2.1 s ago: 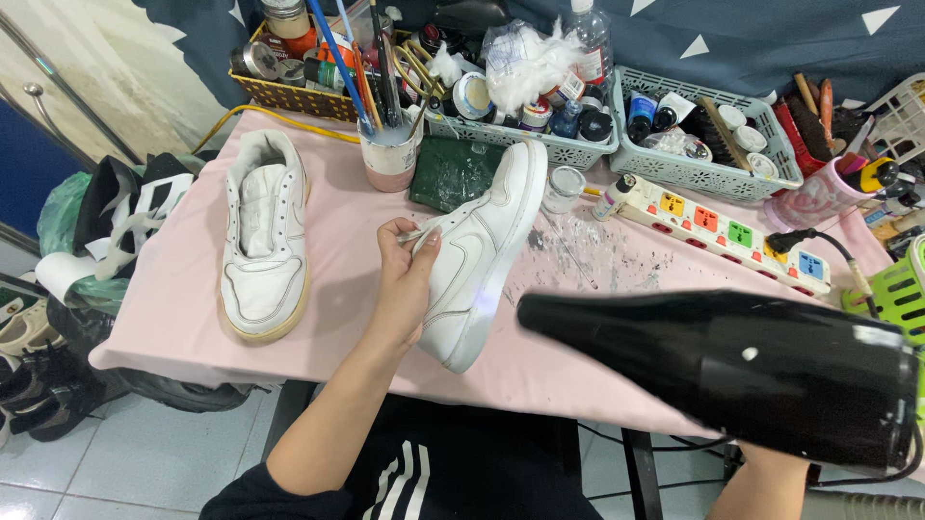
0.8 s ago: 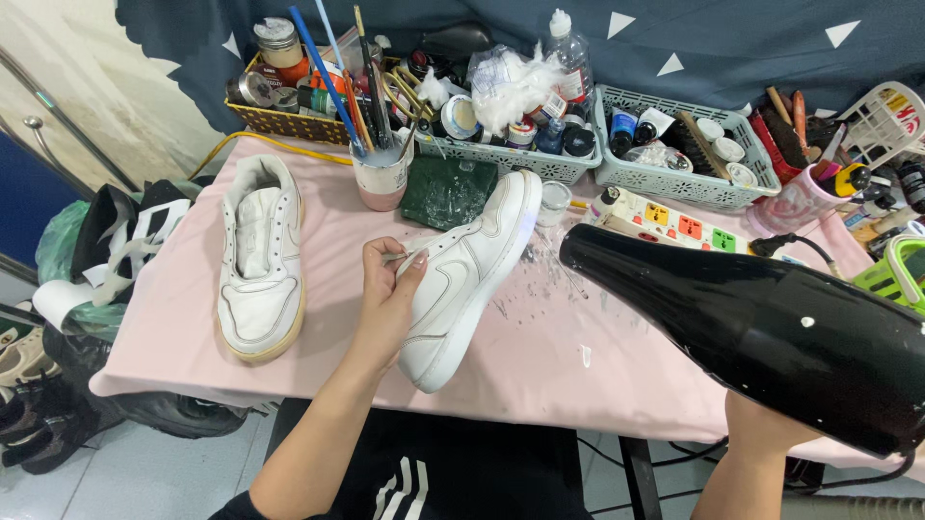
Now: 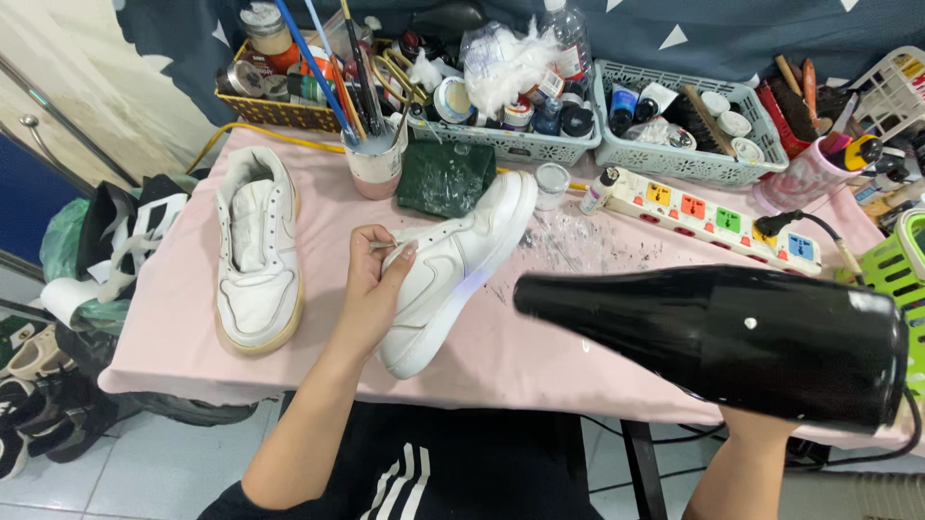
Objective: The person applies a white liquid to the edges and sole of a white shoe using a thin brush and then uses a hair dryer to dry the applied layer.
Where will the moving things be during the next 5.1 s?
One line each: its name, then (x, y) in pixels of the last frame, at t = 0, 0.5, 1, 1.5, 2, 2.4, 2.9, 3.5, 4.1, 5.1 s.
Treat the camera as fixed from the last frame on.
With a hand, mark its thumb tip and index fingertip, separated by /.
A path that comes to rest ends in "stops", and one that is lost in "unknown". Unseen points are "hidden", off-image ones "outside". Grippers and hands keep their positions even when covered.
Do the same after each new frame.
white sneaker with white sole: (452, 270) (446, 267) (444, 264) (434, 267) (428, 275) (429, 275) (430, 277) (428, 283) (430, 267) (435, 273)
black hair dryer: (752, 341) (750, 334) (726, 360) (777, 276) (722, 261) (715, 257) stops
thin clear-handled paintbrush: hidden hidden hidden hidden hidden (552, 256) (550, 246) (620, 184) (587, 163) (663, 186)
left hand: (408, 251)/(392, 240) (402, 244)/(385, 237) (401, 241)/(383, 232) (410, 243)/(389, 228) (427, 247)/(411, 232) (436, 260)/(419, 247) (438, 280)/(426, 263) (438, 288)/(426, 274) (438, 247)/(426, 231) (439, 229)/(423, 220)
right hand: (756, 356)/(827, 310) (689, 351)/(788, 333) (688, 367)/(769, 333) (730, 321)/(764, 323) (703, 303)/(734, 303) (558, 264)/(562, 246) (542, 247)/(545, 234) (596, 171)/(595, 159) (556, 171)/(567, 164) (677, 186)/(660, 175)

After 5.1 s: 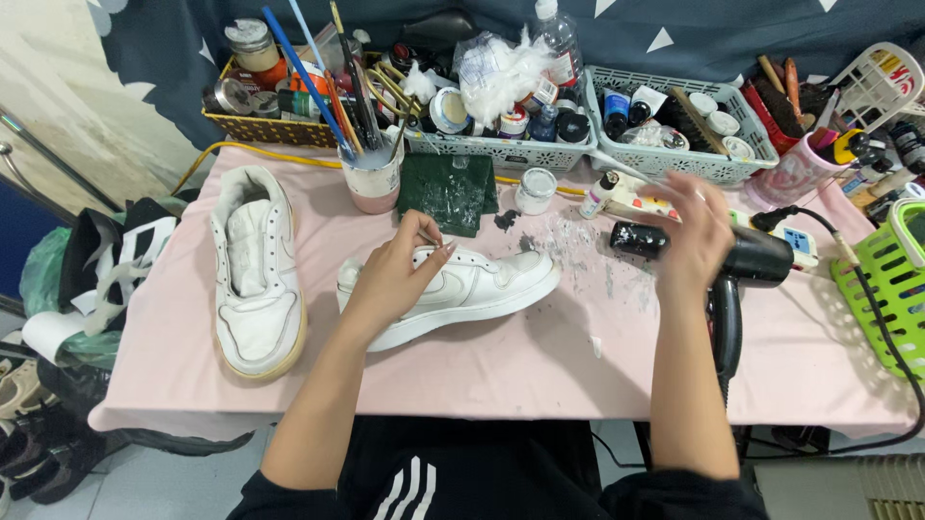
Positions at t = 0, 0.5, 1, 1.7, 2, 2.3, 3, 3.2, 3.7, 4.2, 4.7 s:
white sneaker with white sole: (448, 289) (449, 291) (446, 287) (454, 272) (471, 276) (464, 281) (476, 264) (482, 272) stops
thin clear-handled paintbrush: (676, 194) (615, 358) (625, 361) (639, 385) (628, 385) (624, 362) (637, 315) (632, 320) (616, 329) (582, 368) (585, 374)
left hand: (451, 244)/(433, 235) (453, 250)/(436, 236) (453, 283)/(442, 228) (446, 293)/(412, 280) (457, 307)/(428, 296) (453, 299)/(433, 295) (472, 272)/(449, 255) (487, 273)/(468, 247) (483, 298)/(448, 285) (481, 298)/(454, 296) (479, 297)/(454, 293)
right hand: (692, 193)/(673, 182) (588, 346)/(600, 343) (604, 345)/(614, 348) (605, 358)/(620, 358) (588, 359)/(605, 365) (618, 352)/(629, 355) (598, 321)/(611, 323) (603, 317)/(615, 322) (603, 324)/(603, 324) (535, 364)/(546, 366) (531, 360)/(546, 362)

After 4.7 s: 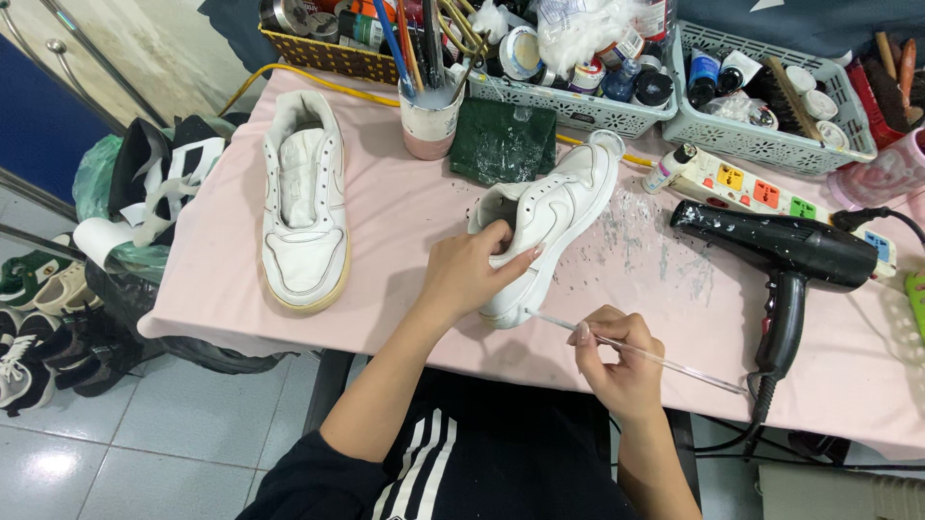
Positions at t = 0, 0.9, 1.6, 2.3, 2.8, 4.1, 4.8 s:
white sneaker with white sole: (543, 228) (544, 229) (542, 231) (544, 232) (544, 230) (553, 245) (551, 245)
thin clear-handled paintbrush: (639, 351) (594, 376) (642, 344) (610, 389) (613, 373) (591, 404) (592, 386)
right hand: (581, 329)/(597, 333) (543, 354)/(560, 353) (595, 316)/(611, 321) (558, 343)/(573, 350) (571, 332)/(593, 336) (542, 365)/(556, 364) (549, 362)/(565, 360)

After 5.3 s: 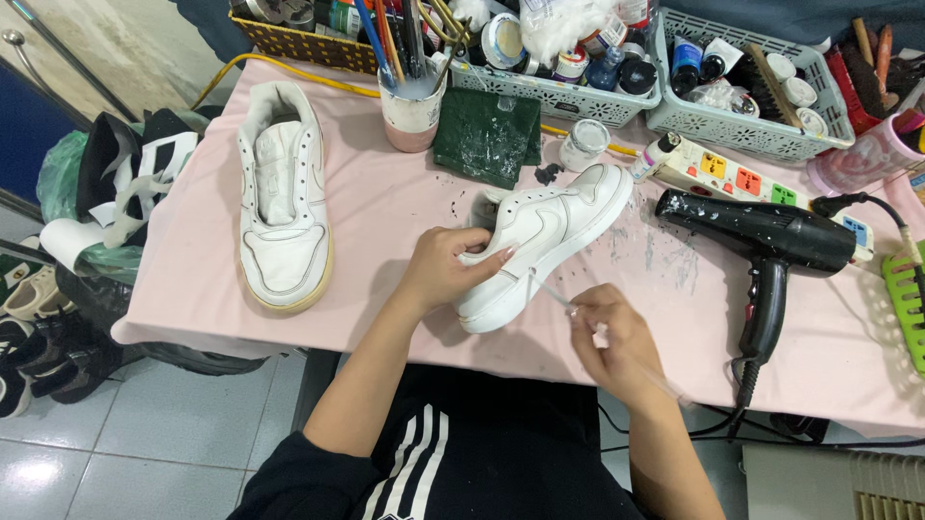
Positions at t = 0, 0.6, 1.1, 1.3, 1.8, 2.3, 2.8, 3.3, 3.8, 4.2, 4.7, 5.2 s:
white sneaker with white sole: (541, 240) (542, 237) (520, 233) (518, 196) (507, 190) stops
thin clear-handled paintbrush: (607, 339) (610, 341) (769, 286) (758, 209) (646, 130) (652, 251) (591, 270) (572, 280) (585, 281) (569, 280) (589, 273) (579, 293)
left hand: (508, 256)/(494, 254) (508, 256)/(490, 257) (490, 233)/(490, 237) (478, 210)/(479, 215) (468, 193)/(463, 217) (449, 180)/(454, 216) stops
right hand: (570, 312)/(586, 311) (570, 312)/(586, 315) (728, 252)/(747, 264) (713, 184)/(723, 194) (609, 131)/(620, 122) (612, 223)/(625, 233) (544, 242)/(564, 244) (528, 258)/(545, 261) (536, 256)/(552, 258) (526, 253)/(544, 257) (541, 242)/(558, 247) (525, 259)/(542, 267)

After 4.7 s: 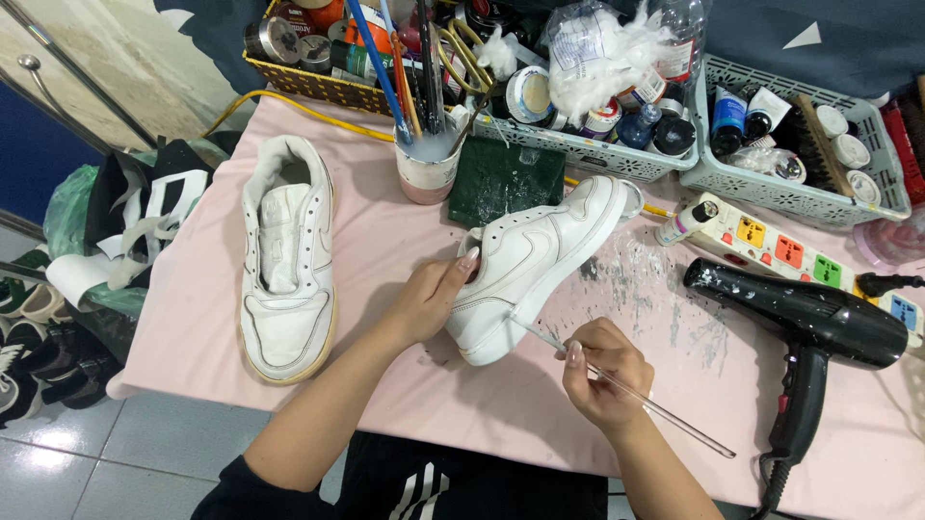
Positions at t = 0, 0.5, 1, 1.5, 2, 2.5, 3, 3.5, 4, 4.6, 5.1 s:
white sneaker with white sole: (533, 264) (532, 264) (534, 266) (530, 267) (541, 277) (539, 279) (525, 270) (527, 250) (512, 245) stops
thin clear-handled paintbrush: (620, 386) (607, 398) (603, 383) (695, 330) (673, 306) (657, 323) (782, 261) (686, 195) (748, 193) (634, 242) (638, 305)
left hand: (466, 258)/(474, 281) (467, 259)/(470, 285) (468, 260)/(473, 283) (468, 262)/(479, 280) (480, 279)/(485, 285) (479, 280)/(490, 275) (483, 251)/(494, 281) (505, 251)/(505, 255) (482, 248)/(493, 245) (490, 256)/(504, 254) (491, 257)/(505, 257)
right hand: (566, 339)/(586, 350) (547, 348)/(566, 363) (559, 350)/(581, 357) (664, 309)/(682, 316) (638, 297)/(645, 309) (614, 313)/(623, 316) (756, 234)/(771, 245) (643, 197)/(660, 195) (707, 174)/(717, 182) (602, 249)/(611, 256) (582, 282)/(599, 278)

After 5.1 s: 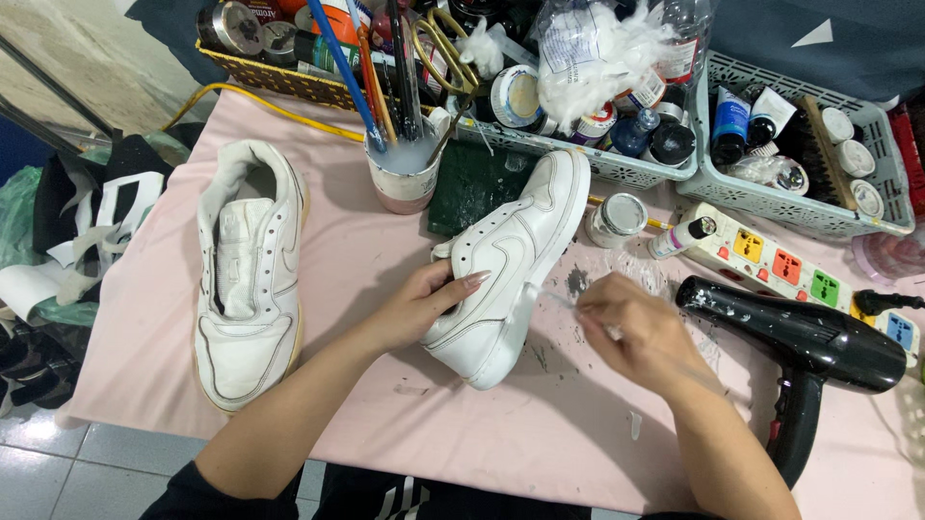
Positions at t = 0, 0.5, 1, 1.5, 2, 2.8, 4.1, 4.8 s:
thin clear-handled paintbrush: (636, 344) (636, 326) (645, 335) (611, 368) (624, 361) (750, 233) (641, 268) (637, 315)
right hand: (575, 313)/(593, 312) (583, 312)/(601, 312) (574, 328)/(586, 330) (565, 356)/(588, 354) (569, 308)/(598, 322) (690, 212)/(708, 217) (611, 271)/(616, 278) (582, 319)/(599, 322)

